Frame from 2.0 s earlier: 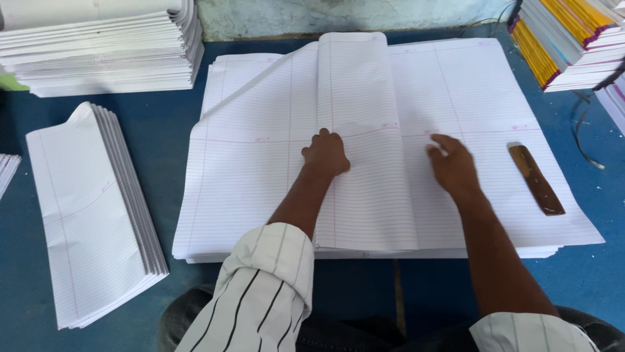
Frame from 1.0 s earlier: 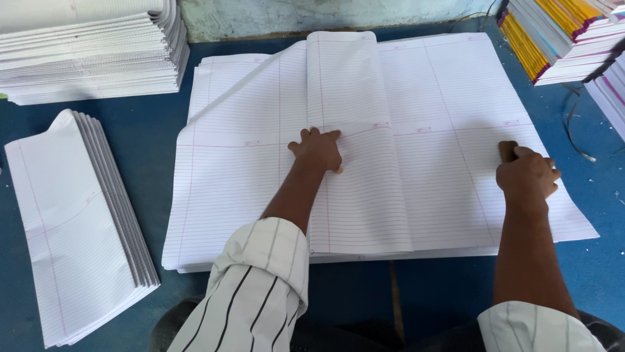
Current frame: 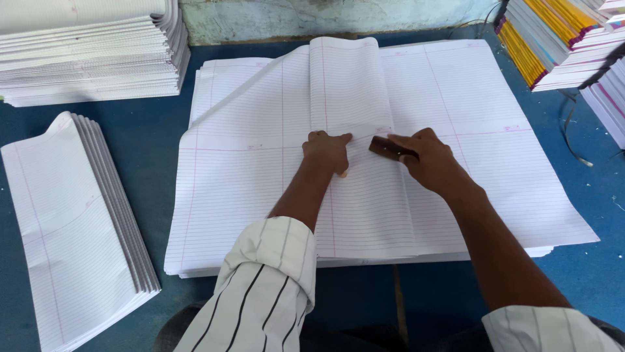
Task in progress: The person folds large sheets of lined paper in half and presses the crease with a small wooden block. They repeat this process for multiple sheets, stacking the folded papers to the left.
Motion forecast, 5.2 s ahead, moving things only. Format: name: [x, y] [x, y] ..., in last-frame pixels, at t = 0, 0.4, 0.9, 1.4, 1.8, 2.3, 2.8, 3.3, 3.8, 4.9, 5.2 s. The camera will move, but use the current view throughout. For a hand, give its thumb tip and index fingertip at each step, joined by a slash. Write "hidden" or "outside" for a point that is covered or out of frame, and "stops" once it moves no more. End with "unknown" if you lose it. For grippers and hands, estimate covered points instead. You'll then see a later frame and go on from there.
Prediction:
small flat brown wooden block: [393, 150] [394, 161] [393, 141] [388, 115] [386, 98] [381, 80] [382, 66] [380, 51] [383, 54] [386, 94] [386, 108]
left hand: [343, 176]/[348, 135] [341, 189]/[350, 142] [340, 191]/[350, 143] [340, 191]/[352, 144] [341, 191]/[351, 144] [339, 192]/[347, 148] [338, 197]/[346, 149] [335, 196]/[346, 146] [336, 197]/[347, 148] [341, 193]/[349, 144] [339, 191]/[338, 151]
right hand: [402, 158]/[391, 136] [403, 169]/[392, 151] [405, 151]/[392, 133] [401, 125]/[389, 109] [397, 109]/[388, 91] [394, 93]/[386, 76] [392, 80]/[389, 61] [389, 67]/[389, 48] [390, 69]/[391, 52] [393, 107]/[390, 89] [394, 121]/[390, 103]

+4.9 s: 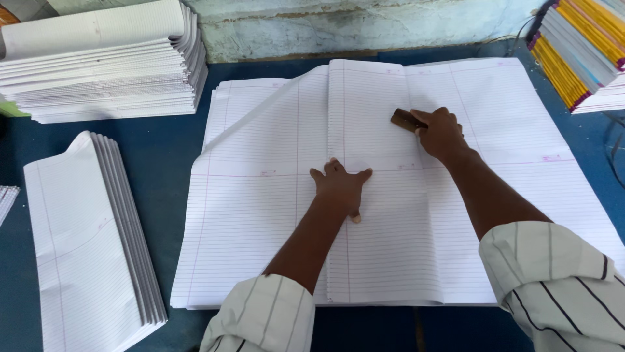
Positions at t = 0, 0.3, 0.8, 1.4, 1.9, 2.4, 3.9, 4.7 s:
small flat brown wooden block: [409, 121] [409, 136] [412, 161] [417, 183] [421, 207] [422, 235] [444, 291] outside
left hand: [357, 223]/[367, 170] [355, 220]/[355, 176] [349, 202]/[357, 192] [353, 244]/[363, 194] [355, 241]/[344, 195] [356, 242]/[335, 218] [357, 241]/[332, 227] [359, 240]/[328, 224]
right hand: [415, 132]/[412, 112] [416, 147]/[411, 128] [421, 167]/[412, 146] [428, 188]/[416, 166] [433, 209]/[419, 187] [436, 237]/[416, 214] [457, 281]/[439, 274] outside

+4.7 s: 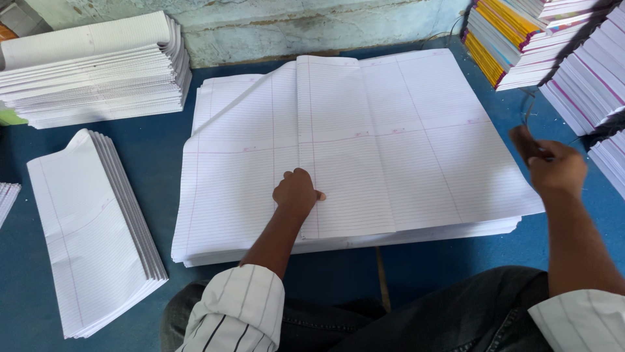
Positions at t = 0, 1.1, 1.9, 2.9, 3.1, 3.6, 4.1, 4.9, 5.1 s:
small flat brown wooden block: [528, 146] [540, 237] hidden [537, 233] stops
folded bundle of lined paper: [339, 141] [337, 140] [336, 138] [334, 139] [336, 139] [335, 139] [334, 135] [330, 138] [312, 132]
left hand: [327, 198]/[300, 188] [325, 198]/[297, 185] [325, 198]/[297, 184] [325, 197]/[297, 184] [324, 196]/[297, 183] [321, 187]/[294, 182] [309, 169]/[302, 179] [306, 175]/[293, 163] [289, 170]/[280, 159]
right hand: [532, 162]/[536, 142] [546, 207]/[563, 213] [490, 148]/[499, 131] [375, 176]/[389, 169] [368, 174]/[380, 172] [367, 170]/[372, 166] [367, 164]/[370, 161] [359, 172]/[372, 159] [345, 168]/[355, 154]

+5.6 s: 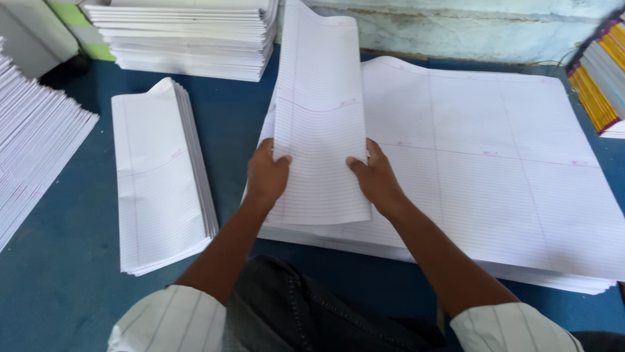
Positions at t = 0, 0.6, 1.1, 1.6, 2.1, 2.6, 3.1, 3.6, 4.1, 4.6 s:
folded bundle of lined paper: [319, 113] [201, 125] [138, 148] [138, 170] [147, 175] [149, 174] [157, 176] stops
left hand: [288, 156]/[282, 142] [170, 173]/[161, 161] [108, 202]/[99, 189] [112, 217]/[103, 207] [128, 223]/[114, 220] [132, 218]/[104, 216] [195, 176]/[171, 145] [309, 185]/[309, 167] [361, 206]/[362, 192] [400, 215]/[408, 203]
right hand: [348, 158]/[360, 142] [233, 175]/[240, 160] [173, 201]/[187, 186] [172, 216]/[188, 198] [182, 220]/[196, 194] [183, 212]/[196, 196] [246, 156]/[250, 136] [344, 170]/[349, 159] [413, 187]/[417, 172] [479, 201]/[485, 184]

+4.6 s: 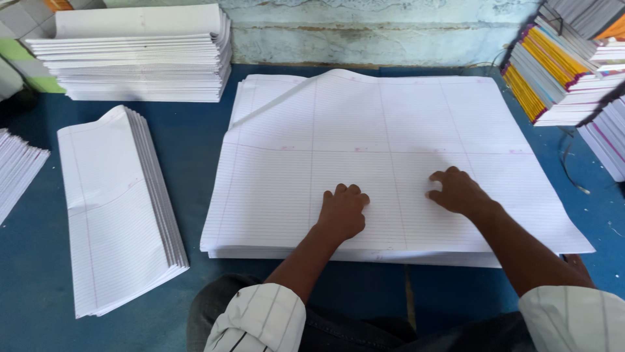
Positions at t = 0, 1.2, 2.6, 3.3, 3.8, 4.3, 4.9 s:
bunch of large lined paper sheets: [381, 154] [369, 158] [373, 160] [372, 159] [374, 159] [369, 162] [371, 163]
left hand: [355, 217]/[363, 204] [421, 229]/[428, 220] [425, 230]/[431, 218] [426, 231]/[431, 222] [433, 228]/[433, 220] [503, 227]/[495, 209] [519, 192]/[514, 199]
right hand: [429, 196]/[433, 180] [542, 211]/[552, 207] [568, 230]/[580, 229] [567, 230]/[571, 226] [580, 225]/[582, 236] [581, 246]/[585, 264] [574, 250]/[585, 266]

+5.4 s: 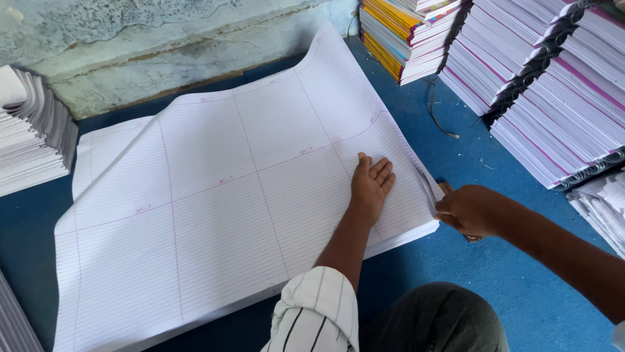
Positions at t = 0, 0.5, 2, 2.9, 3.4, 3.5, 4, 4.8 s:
left hand: [360, 154]/[370, 160] [340, 139]/[352, 144] [365, 131]/[345, 136] [367, 138]/[338, 129] [365, 132]/[361, 131] [371, 134]/[362, 135] [373, 137]/[364, 131] [366, 148]/[350, 124]

